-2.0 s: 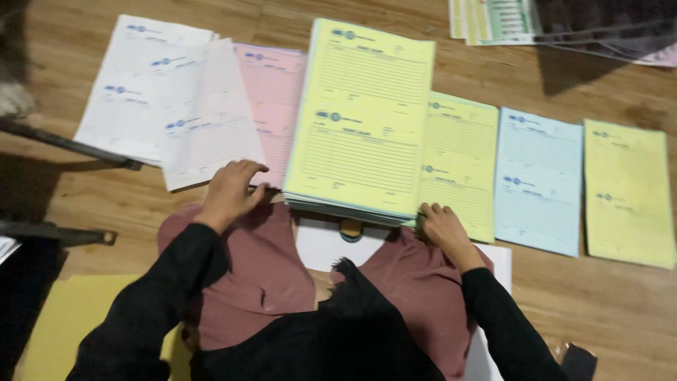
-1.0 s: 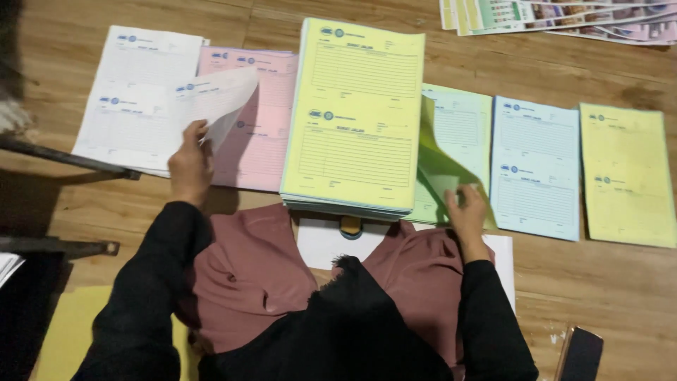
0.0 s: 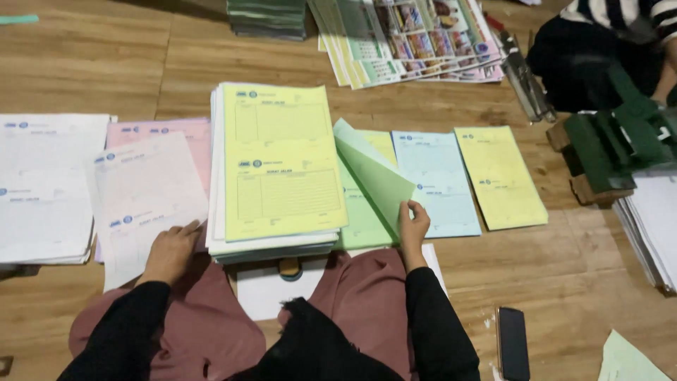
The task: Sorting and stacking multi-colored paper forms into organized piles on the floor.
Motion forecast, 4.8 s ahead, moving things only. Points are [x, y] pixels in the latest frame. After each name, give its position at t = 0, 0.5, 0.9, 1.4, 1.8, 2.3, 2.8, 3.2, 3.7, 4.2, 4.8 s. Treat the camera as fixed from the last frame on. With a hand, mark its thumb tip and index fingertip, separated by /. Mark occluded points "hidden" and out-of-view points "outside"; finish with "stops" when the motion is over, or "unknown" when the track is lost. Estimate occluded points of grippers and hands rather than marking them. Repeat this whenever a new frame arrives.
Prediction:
white paper form: [148, 203] [137, 193] [110, 200] [167, 69] [283, 148] [277, 158] [280, 82] [280, 82] [280, 82] [280, 82] hidden
yellow paper form: [379, 148] [369, 180] [369, 179] [373, 174] [380, 170] [381, 139] [300, 162] [295, 169] [295, 169] [285, 171] [292, 155]
pink paper form: [180, 138] [180, 138] [176, 181] [212, 67] [356, 162] [341, 166] hidden hidden hidden hidden hidden
green paper form: [374, 178] [355, 208] [361, 210] [374, 205] [385, 198] [376, 124] hidden hidden hidden hidden hidden
left hand: [190, 241]/[200, 234] [185, 244]/[184, 238] [149, 230]/[146, 228] [201, 116]/[193, 88] [329, 210]/[345, 196] [331, 232]/[327, 195] [192, 171]/[192, 162] [211, 121]/[209, 132] [222, 124]/[213, 135] [273, 188]/[240, 152] [312, 243]/[330, 174]
right hand: [402, 207]/[402, 206] [363, 223]/[366, 220] [372, 219]/[374, 219] [380, 215]/[381, 215] [396, 211]/[396, 209] [383, 139]/[388, 117] [246, 227]/[238, 212] [341, 136]/[361, 134] [351, 139]/[363, 147] [331, 134]/[344, 131] [291, 85]/[304, 86]

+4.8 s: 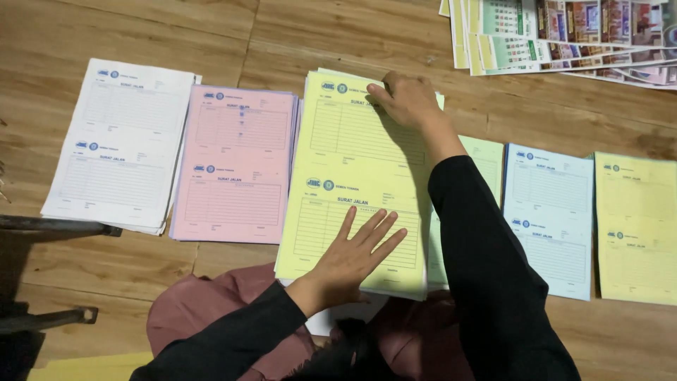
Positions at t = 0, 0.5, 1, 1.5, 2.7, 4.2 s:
yellow paper form: [358, 182] [357, 181] [349, 202] stops
left hand: [365, 298]/[404, 229] [314, 139]/[289, 133] [280, 240]/[270, 231] [325, 323]/[334, 300] [269, 275]/[263, 272] [106, 231]/[106, 226]
right hand: [372, 86]/[387, 84] [435, 125]/[437, 129] [411, 259]/[418, 244] [369, 325]/[366, 309] [338, 310]/[344, 309] [333, 327]/[336, 319]

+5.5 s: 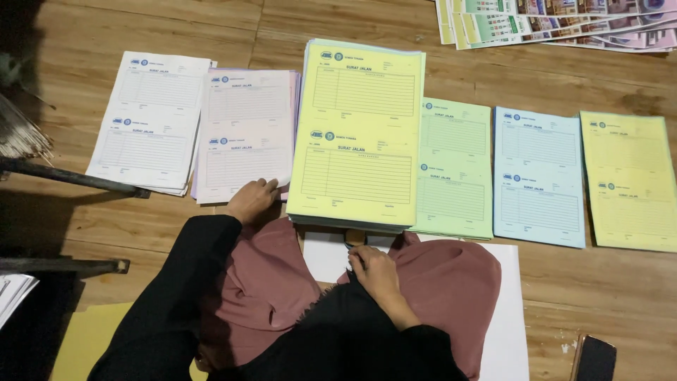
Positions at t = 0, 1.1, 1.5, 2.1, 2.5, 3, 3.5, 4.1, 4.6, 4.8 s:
white paper form: [246, 135] [247, 63] [362, 149] [353, 126] stops
pink paper form: [292, 116] [249, 69] [320, 79] [422, 92] stops
left hand: [264, 195]/[275, 188] [248, 103]/[239, 81] [403, 212]/[419, 204] [383, 262]/[385, 252] [334, 261]/[338, 236] [330, 251]/[339, 238] [338, 256]/[333, 254] [342, 261]/[333, 263] [245, 119]/[257, 124] [275, 56]/[280, 72]
right hand: [351, 258]/[351, 254] [355, 262]/[355, 257] [355, 272]/[365, 280] [355, 266]/[359, 271] [350, 259]/[358, 238] [347, 260]/[358, 239] [349, 262]/[356, 257] [357, 264]/[361, 257] [449, 174]/[453, 168] [425, 86]/[431, 95]

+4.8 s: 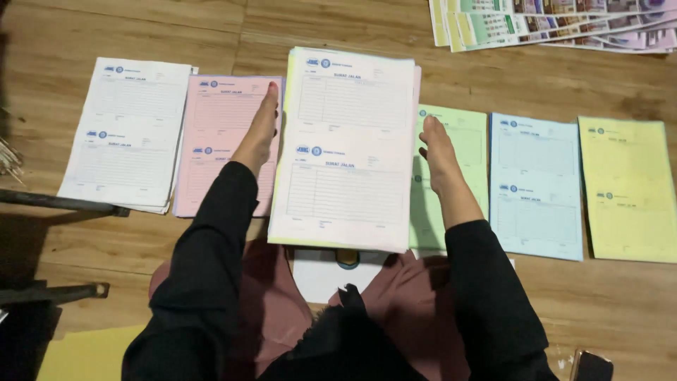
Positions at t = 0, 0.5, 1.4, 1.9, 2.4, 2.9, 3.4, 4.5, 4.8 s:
white paper form: [345, 148] [358, 162] [348, 156] stops
yellow paper form: [627, 188] [627, 188] [627, 188] [627, 188] [627, 188] [650, 200] [628, 181] [559, 200] [509, 170]
blue paper form: [535, 186] [535, 186] [535, 186] [535, 186] [535, 186] [535, 186] [535, 186] [539, 222] hidden
left hand: [263, 83]/[269, 94] [362, 264]/[384, 181] [280, 234]/[265, 214] [330, 279]/[335, 267] [373, 300]/[365, 297] [393, 298]/[410, 279] [399, 298]/[415, 278] [375, 311]/[386, 299] [367, 319]/[367, 315]
right hand: [425, 113]/[430, 117] [386, 57]/[399, 39] [436, 251]/[439, 234] [355, 283]/[359, 270] outside [625, 264]/[635, 248] [592, 222]/[595, 224] [580, 239]/[585, 234] [469, 221]/[469, 221]

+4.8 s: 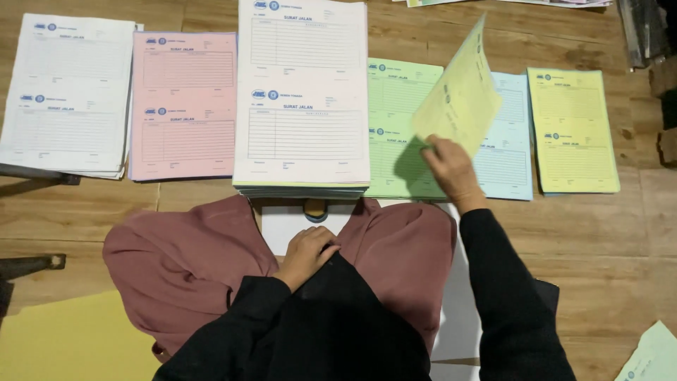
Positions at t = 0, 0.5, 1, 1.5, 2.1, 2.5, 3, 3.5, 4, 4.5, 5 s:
yellow paper form: [459, 95] [426, 130] [430, 134] [418, 131] [476, 96] [335, 44] [304, 80] [306, 76] hidden hidden hidden
green paper form: [400, 127] [400, 127] [409, 167] [401, 167] [439, 103] outside hidden hidden hidden hidden hidden
white paper form: [67, 94] [67, 94] [84, 85] [54, 81] [174, 113] [166, 121] [163, 121] outside [305, 70] [314, 93] [301, 73]
pink paper form: [183, 106] [183, 106] [183, 106] [183, 106] [183, 106] [183, 106] [214, 95] hidden hidden hidden hidden
left hand: [336, 247]/[335, 243] [141, 156]/[138, 139] [98, 161]/[98, 152] [50, 102]/[47, 91] [216, 167]/[224, 158] [216, 166]/[219, 160] [205, 161]/[201, 155] [243, 45]/[243, 13] [355, 172]/[365, 127] outside/[246, 9] [244, 94]/[229, 104]
right hand: [426, 150]/[427, 150] [393, 191]/[397, 190] [403, 186]/[411, 181] [400, 177]/[404, 180] [464, 133]/[498, 121] [295, 103]/[279, 98] [280, 164]/[269, 149] [315, 186]/[315, 165] [401, 107]/[409, 90] [364, 15]/[383, 26] [355, 125]/[375, 124]

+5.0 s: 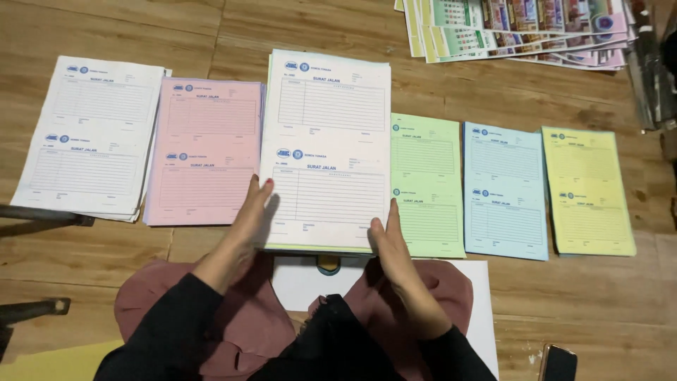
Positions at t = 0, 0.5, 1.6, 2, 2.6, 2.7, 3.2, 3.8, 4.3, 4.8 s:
white paper form: [326, 150] [325, 145] [333, 165] stops
yellow paper form: [588, 190] [588, 190] [588, 190] [588, 190] [588, 190] [588, 190] [585, 192] [604, 185] [532, 213] [519, 214]
left hand: [270, 175]/[251, 174] [344, 264]/[352, 190] [268, 215]/[244, 196] [319, 298]/[324, 267] [343, 306]/[337, 300] [348, 308]/[341, 303] [366, 317]/[378, 292] [370, 318]/[383, 291] [368, 326]/[381, 299] [359, 329]/[377, 302]
right hand: [381, 211]/[397, 200] [346, 86]/[360, 64] [424, 227]/[418, 210] [338, 289]/[337, 271] [398, 285]/[398, 279] [454, 269]/[457, 271] [595, 248]/[597, 239] [634, 230]/[639, 229] [505, 266]/[504, 257] [505, 266]/[506, 261]

